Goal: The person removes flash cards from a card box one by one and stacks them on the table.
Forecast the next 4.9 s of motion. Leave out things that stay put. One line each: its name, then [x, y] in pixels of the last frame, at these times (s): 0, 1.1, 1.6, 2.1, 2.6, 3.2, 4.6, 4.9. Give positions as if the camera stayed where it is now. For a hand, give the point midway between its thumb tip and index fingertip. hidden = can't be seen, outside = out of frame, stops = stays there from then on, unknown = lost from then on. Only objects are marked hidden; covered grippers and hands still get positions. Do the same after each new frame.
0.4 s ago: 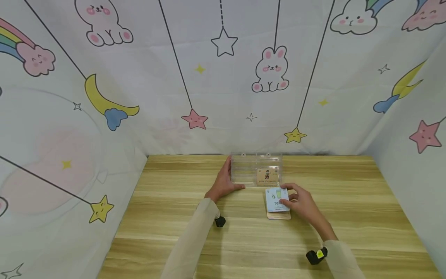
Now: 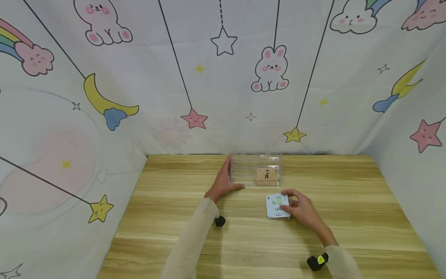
orange flash card with boy picture: [267, 176] [267, 176] [267, 176] [267, 176] [267, 175] [267, 177] [275, 186] [276, 198]
right hand: [276, 199] [274, 202] [274, 183] [271, 175] [271, 175] [270, 178] [275, 184] [277, 193]

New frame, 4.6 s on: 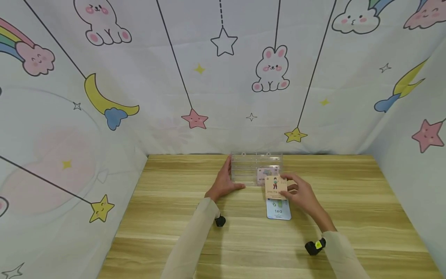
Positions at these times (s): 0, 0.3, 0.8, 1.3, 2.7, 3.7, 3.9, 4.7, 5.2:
orange flash card with boy picture: [276, 187] [277, 198] [277, 205] [277, 205] [276, 207] [276, 207] [276, 207] hidden hidden
pink 'elephant' flash card: [267, 174] [267, 174] [267, 174] [267, 174] [267, 176] [270, 175] [272, 177] [277, 204] [277, 206]
right hand: [276, 184] [277, 194] [277, 201] [277, 202] [269, 176] [269, 173] [271, 175] [274, 196] [274, 200]

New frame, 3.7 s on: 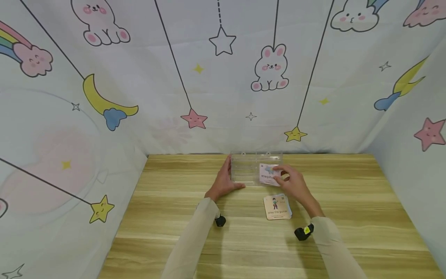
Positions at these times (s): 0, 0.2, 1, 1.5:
pink 'elephant' flash card: [270, 174] [272, 177] [277, 203] [277, 205]
right hand: [268, 173] [271, 175] [274, 196] [274, 199]

